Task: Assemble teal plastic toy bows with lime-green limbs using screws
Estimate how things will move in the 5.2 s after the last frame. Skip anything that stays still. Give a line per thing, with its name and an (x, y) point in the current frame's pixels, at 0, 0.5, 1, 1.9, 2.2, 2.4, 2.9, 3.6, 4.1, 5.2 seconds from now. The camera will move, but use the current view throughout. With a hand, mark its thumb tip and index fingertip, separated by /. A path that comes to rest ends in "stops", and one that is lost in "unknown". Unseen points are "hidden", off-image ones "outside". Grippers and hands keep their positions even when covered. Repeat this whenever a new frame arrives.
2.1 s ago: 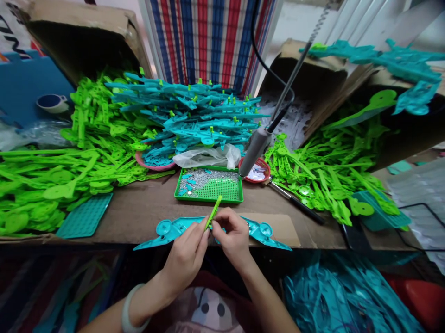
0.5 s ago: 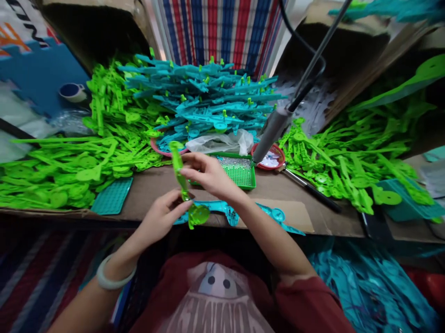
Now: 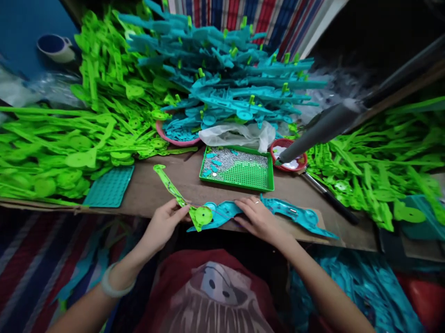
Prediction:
teal plastic bow body: (259, 206) (260, 198) (261, 201) (257, 193) (255, 194) (256, 196) (256, 192) (251, 197) (254, 198) (258, 200)
lime-green limb base half: (181, 199) (194, 196) (190, 198) (197, 198) (192, 199) (192, 200) (195, 198) (193, 197) (194, 198) (197, 201)
left hand: (192, 205)/(192, 204) (204, 199)/(203, 202) (203, 201)/(200, 206) (208, 202)/(205, 210) (204, 201)/(200, 210) (205, 201)/(201, 210) (198, 209)/(193, 198) (195, 212)/(204, 204) (196, 209)/(202, 209) (207, 218)/(214, 213)
right hand: (236, 217)/(231, 203) (244, 217)/(238, 204) (241, 216)/(236, 205) (241, 216)/(236, 205) (242, 216)/(238, 205) (241, 216)/(237, 205) (210, 215)/(207, 199) (204, 222)/(203, 226) (208, 218)/(208, 221) (217, 214)/(216, 216)

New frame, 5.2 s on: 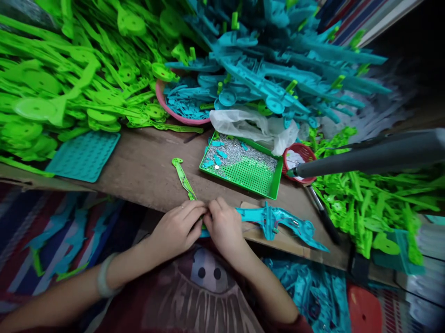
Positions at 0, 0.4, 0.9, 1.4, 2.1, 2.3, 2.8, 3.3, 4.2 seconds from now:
teal plastic bow body: (264, 217) (267, 224) (267, 229) (268, 224) (274, 232) (274, 231) stops
lime-green limb base half: (191, 193) (193, 197) (197, 188) (201, 188) (200, 190) (202, 189) (200, 188) stops
left hand: (199, 218)/(208, 212) (213, 228)/(211, 213) (211, 219)/(211, 216) (220, 221)/(218, 216) (231, 229)/(228, 219) (231, 228)/(227, 224) (231, 227)/(234, 216) (236, 226)/(234, 227) (236, 223)/(234, 223)
right hand: (209, 211)/(208, 213) (218, 216)/(212, 217) (224, 211)/(218, 213) (224, 219)/(222, 214) (235, 215)/(231, 219) (237, 215)/(230, 219) (247, 220)/(240, 219) (250, 216)/(246, 219) (253, 218)/(246, 219)

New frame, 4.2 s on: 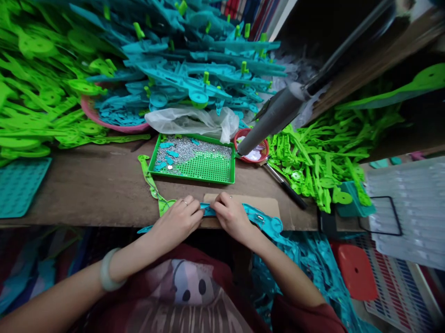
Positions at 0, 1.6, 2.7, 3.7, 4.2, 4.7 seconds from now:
clear plastic blade insert: hidden (334, 212) (153, 199) (152, 193) stops
lime-green limb cover half: hidden hidden hidden hidden outside (123, 216)
left hand: (200, 217)/(199, 218) (213, 227)/(220, 200) (161, 200)/(153, 206) outside outside outside/(31, 154)
right hand: (215, 207)/(211, 211) (349, 198)/(327, 192) (178, 232)/(169, 205) unknown

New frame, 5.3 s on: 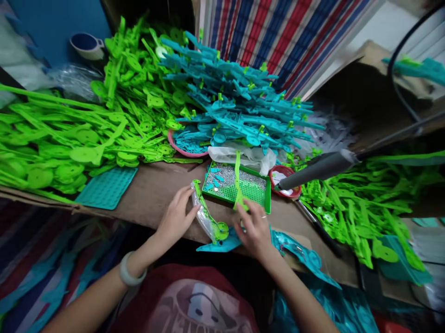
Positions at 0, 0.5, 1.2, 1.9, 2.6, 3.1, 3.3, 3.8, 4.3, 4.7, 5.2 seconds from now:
lime-green limb cover half: (238, 188) (238, 187) (213, 211) (209, 214) (208, 214) (207, 215) (206, 220) (205, 220) (205, 219) (204, 218) (197, 226)
left hand: (197, 203)/(197, 190) (200, 208)/(202, 198) (212, 256)/(207, 225) (213, 254)/(206, 225) (214, 258)/(207, 228) (210, 255)/(220, 238) (214, 258)/(207, 225) (203, 237)/(202, 218) (206, 232)/(206, 216) (199, 234)/(205, 224) (210, 270)/(220, 259)
right hand: (235, 218)/(233, 202) (219, 241)/(216, 225) (228, 242)/(218, 226) (228, 246)/(212, 232) (230, 247)/(213, 237) (229, 246)/(216, 238) (229, 250)/(213, 233) (212, 264)/(206, 216) (206, 256)/(204, 221) (207, 250)/(203, 223) (216, 248)/(197, 231)

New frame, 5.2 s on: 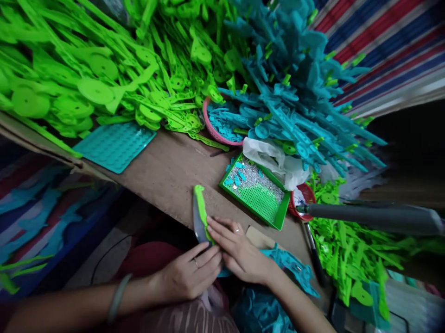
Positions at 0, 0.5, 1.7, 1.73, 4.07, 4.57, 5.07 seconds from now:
lime-green limb cover half: (204, 219) (203, 226) (228, 224) stops
grey hanging electric screwdriver: (372, 216) (372, 216) (378, 212) (382, 210) (338, 190) (339, 269) hidden
left hand: (210, 273)/(222, 263) (208, 280)/(222, 264) (264, 205)/(262, 193) (263, 202)/(260, 190) (219, 242)/(233, 243) (234, 243)/(238, 242) (231, 249)/(240, 245)
right hand: (222, 253)/(206, 228) (200, 160)/(200, 192) (326, 205)/(337, 187) (326, 204)/(340, 187) (312, 185)/(320, 179) (290, 276)/(302, 242) unknown

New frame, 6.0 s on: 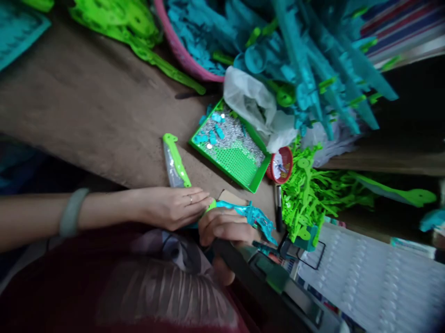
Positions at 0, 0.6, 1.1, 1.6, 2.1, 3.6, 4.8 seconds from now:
teal plastic bow body: (246, 212) (246, 212) (246, 212) (246, 212) (246, 212) (246, 212) (228, 214)
clear plastic blade insert: (171, 167) (171, 167) (171, 167) (171, 167) (171, 167) (171, 167) (159, 134)
lime-green limb cover half: (185, 177) (185, 177) (185, 177) (185, 177) (185, 177) (185, 177) (168, 154)
grey hanging electric screwdriver: hidden (316, 154) (361, 180) (292, 236) (339, 155) hidden (334, 152)
left hand: (195, 219)/(209, 212) (209, 225)/(217, 220) (202, 230)/(216, 221) (201, 228)/(207, 225) (199, 231)/(215, 222) (200, 228)/(212, 223) (175, 199)/(184, 181)

